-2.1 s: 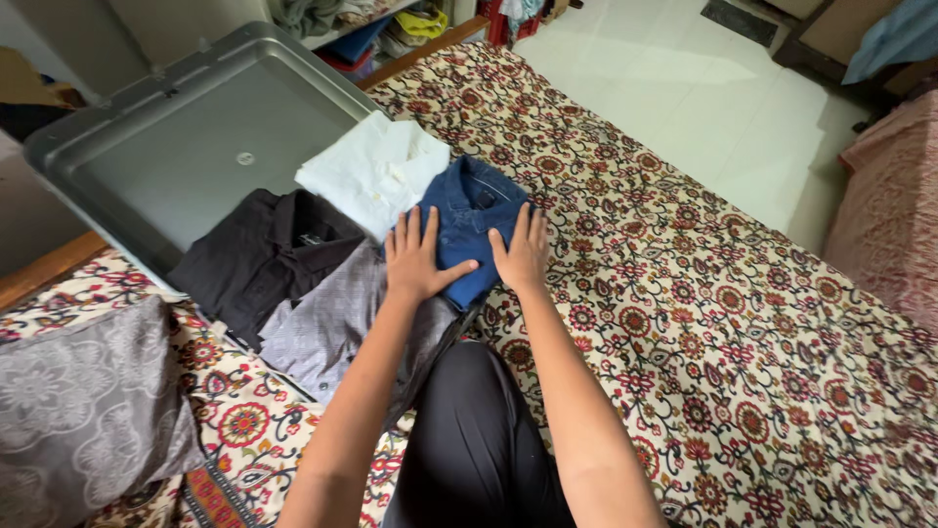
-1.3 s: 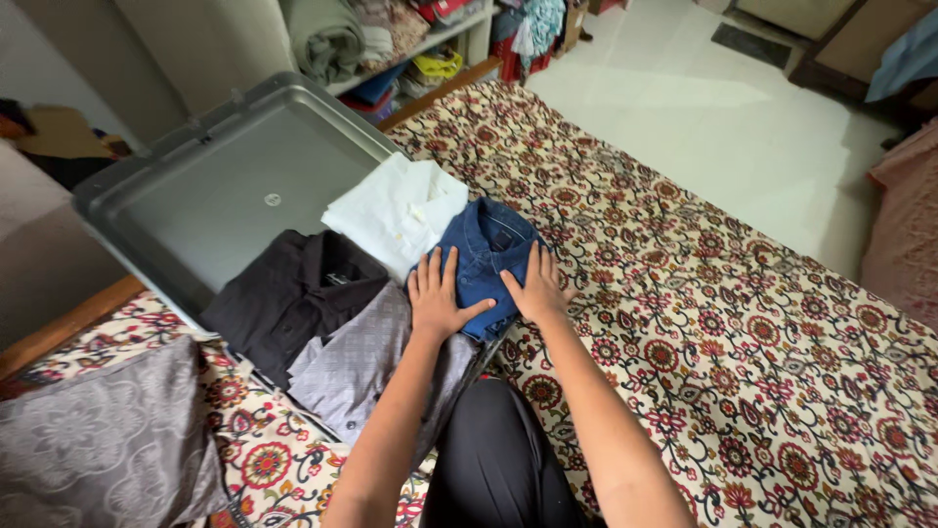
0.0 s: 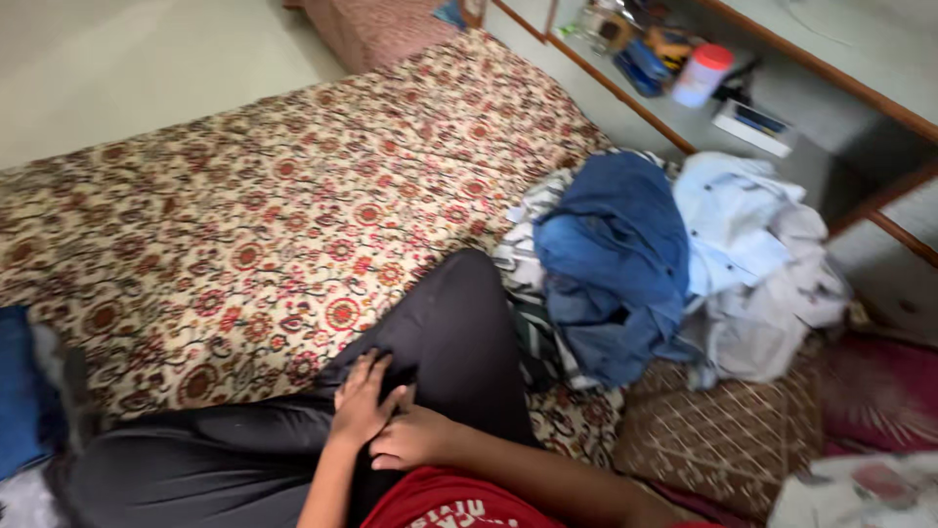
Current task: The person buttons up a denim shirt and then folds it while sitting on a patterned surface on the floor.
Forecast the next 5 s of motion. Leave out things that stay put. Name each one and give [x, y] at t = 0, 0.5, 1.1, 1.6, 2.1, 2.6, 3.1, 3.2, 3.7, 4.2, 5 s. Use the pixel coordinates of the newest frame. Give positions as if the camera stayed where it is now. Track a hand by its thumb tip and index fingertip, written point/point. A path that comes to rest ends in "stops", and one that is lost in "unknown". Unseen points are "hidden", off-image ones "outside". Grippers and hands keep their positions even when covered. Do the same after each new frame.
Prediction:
faded blue denim shirt: [616, 264] [616, 264] [616, 264] [574, 276] [561, 288] [519, 234] [336, 176] [305, 207] [400, 323] [364, 355] [312, 375]
left hand: [404, 391]/[385, 355] [403, 401]/[387, 364] [399, 403]/[384, 365] [395, 401]/[380, 364] [395, 404]/[381, 367] [395, 406]/[381, 369] [391, 409]/[379, 375] [389, 406]/[372, 371] [302, 363]/[309, 355] [375, 395]/[295, 359] [296, 403]/[278, 377]
right hand: [381, 472]/[384, 458] [507, 289]/[512, 270] [581, 298]/[623, 263] [590, 287]/[646, 262] [600, 270]/[615, 264] [572, 118]/[569, 92] outside [314, 59]/[324, 7] [370, 380]/[355, 352] [469, 353]/[487, 290] [397, 446]/[366, 383]

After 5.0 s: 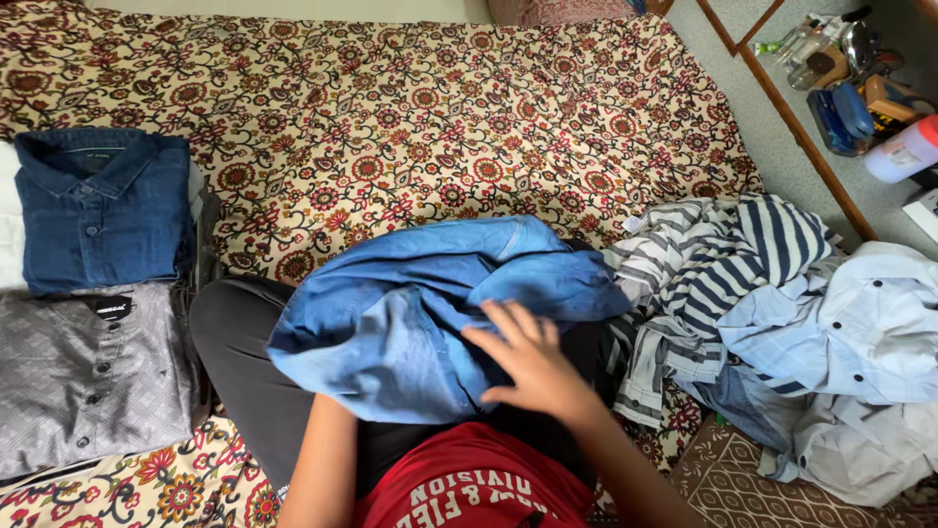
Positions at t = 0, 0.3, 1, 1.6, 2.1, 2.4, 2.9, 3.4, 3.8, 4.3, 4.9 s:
faded blue denim shirt: [440, 311] [448, 307] [427, 305] [387, 331] [385, 318] [375, 323] [365, 335] [362, 353] [353, 373] [386, 363] [376, 362]
left hand: [388, 324]/[377, 294] [389, 329]/[381, 301] [439, 416]/[456, 355] [227, 399]/[160, 351] [485, 406]/[477, 367] [483, 382]/[467, 322] [475, 371]/[444, 336] [482, 403]/[419, 347] [462, 422]/[426, 379] [381, 376]/[396, 359] [320, 359]/[335, 334]
right hand: [482, 402]/[471, 332] [532, 338]/[534, 311] [427, 410]/[420, 392] [553, 310]/[526, 285] [506, 305]/[494, 282] [501, 284]/[493, 279] [451, 311]/[449, 307] [437, 342]/[443, 344] [426, 371]/[446, 369] [431, 350]/[434, 344] [455, 362]/[452, 347]

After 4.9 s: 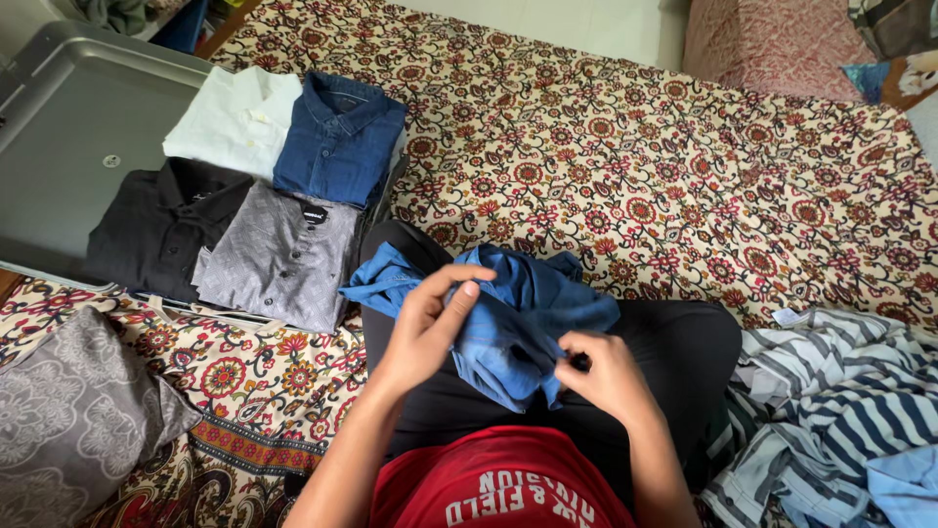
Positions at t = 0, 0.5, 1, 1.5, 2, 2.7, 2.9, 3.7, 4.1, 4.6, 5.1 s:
faded blue denim shirt: [501, 323] [497, 319] [576, 286] [585, 310] [540, 340] [562, 341] [564, 343] [541, 347] [537, 342] [564, 336] [562, 341]
left hand: [476, 291]/[493, 277] [460, 299]/[462, 270] [500, 223]/[489, 158] [520, 248]/[492, 209] [505, 321]/[494, 311] [486, 333]/[481, 323] [448, 312]/[437, 312] [411, 301]/[403, 305] [411, 294]/[408, 292] [440, 290]/[428, 284] [462, 286]/[455, 271]
right hand: [560, 361]/[562, 346] [586, 338]/[583, 326] [778, 227]/[749, 218] [687, 261]/[716, 242] [656, 346]/[667, 338] [711, 358]/[697, 351] [695, 374]/[700, 361] [647, 405]/[649, 394] [667, 404]/[661, 386] [700, 387]/[720, 381] [699, 400]/[743, 415]

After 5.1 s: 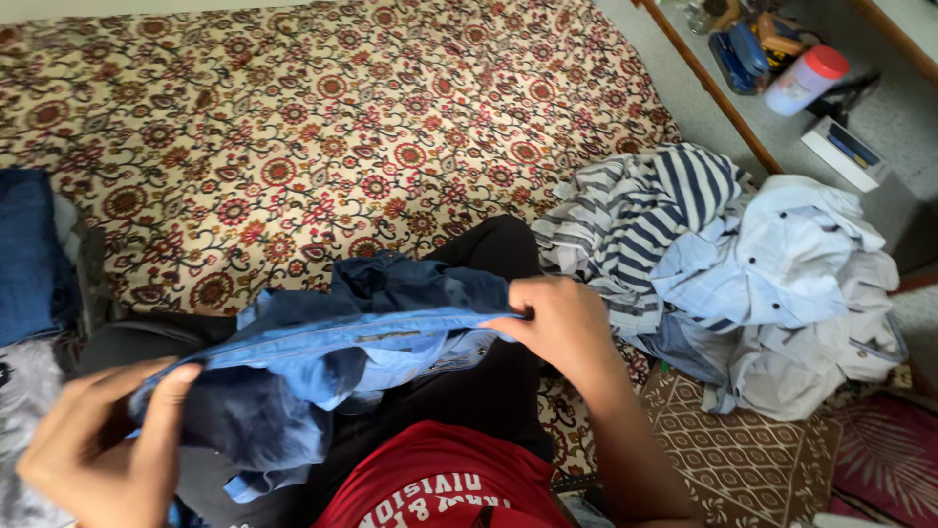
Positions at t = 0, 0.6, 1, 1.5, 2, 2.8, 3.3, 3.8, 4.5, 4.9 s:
faded blue denim shirt: [334, 359] [343, 345] [308, 345] [321, 330] [357, 333] [339, 88] outside [364, 27] [293, 205] [300, 213]
left hand: [180, 379]/[158, 368] [228, 375]/[216, 369] [375, 355]/[359, 347] [388, 346]/[388, 347] [350, 316]/[315, 283] outside outside unknown
right hand: [486, 325]/[523, 315] [505, 260]/[503, 264] [404, 366]/[406, 354] [400, 369]/[405, 346] [424, 285]/[415, 272] outside outside outside [291, 73]/[273, 50] [343, 297]/[337, 284]

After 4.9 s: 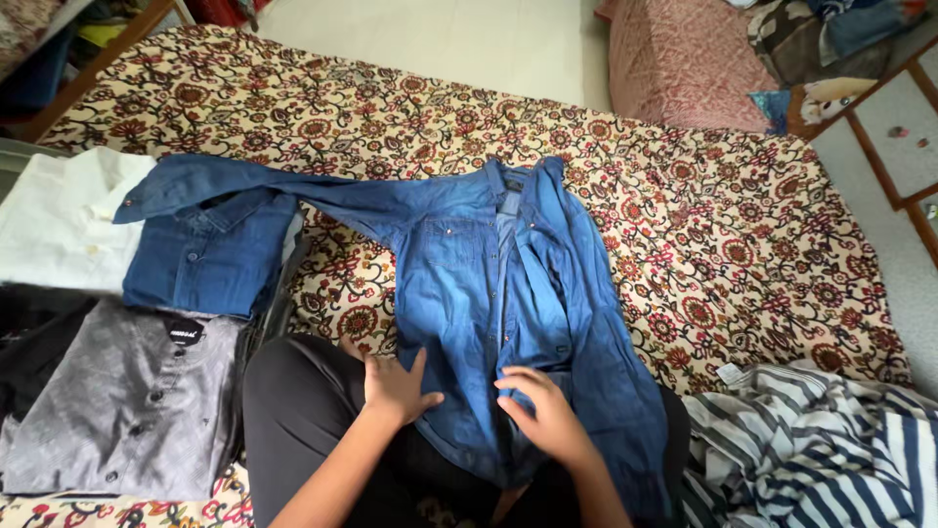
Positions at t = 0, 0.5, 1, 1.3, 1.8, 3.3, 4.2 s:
faded blue denim shirt: [501, 305] [496, 322] [486, 298] [489, 307] [485, 312] [510, 323] [516, 327]
left hand: [438, 395]/[421, 344] [362, 385]/[368, 374] [522, 412]/[513, 376] [514, 403]/[511, 391] [514, 414]/[524, 402] [465, 443]/[468, 438] [406, 431]/[416, 410]
right hand: [503, 403]/[503, 386] [641, 471]/[681, 450] [873, 376]/[908, 366] [594, 370]/[613, 355] [567, 388]/[567, 381] [526, 450]/[538, 422] [546, 428]/[554, 421]

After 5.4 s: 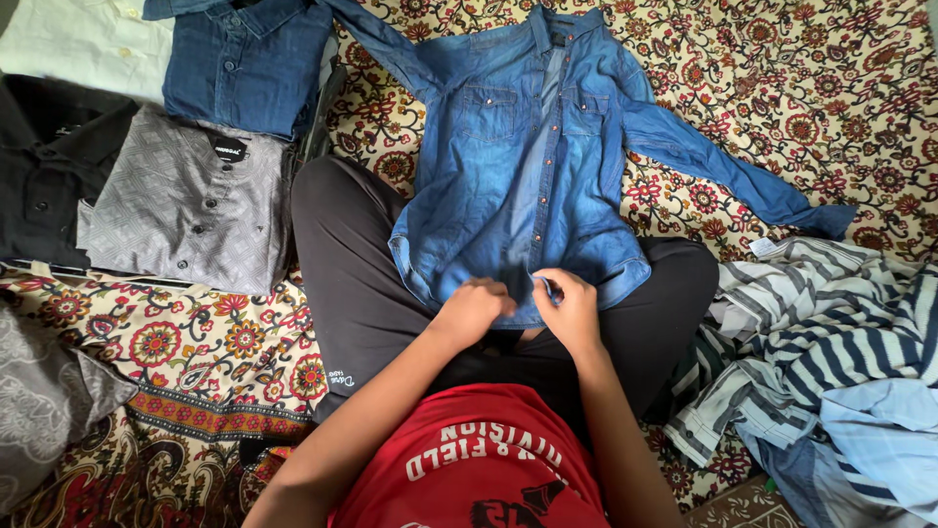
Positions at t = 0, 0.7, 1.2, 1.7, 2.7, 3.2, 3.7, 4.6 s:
left hand: [501, 313]/[507, 313] [523, 251]/[513, 266] [523, 258]/[522, 249] [528, 289]/[534, 257] [519, 250]/[517, 245] stops
right hand: [538, 281]/[538, 273] [539, 298]/[538, 281] [531, 247]/[533, 246] [538, 253]/[539, 249] [530, 256]/[537, 250] stops

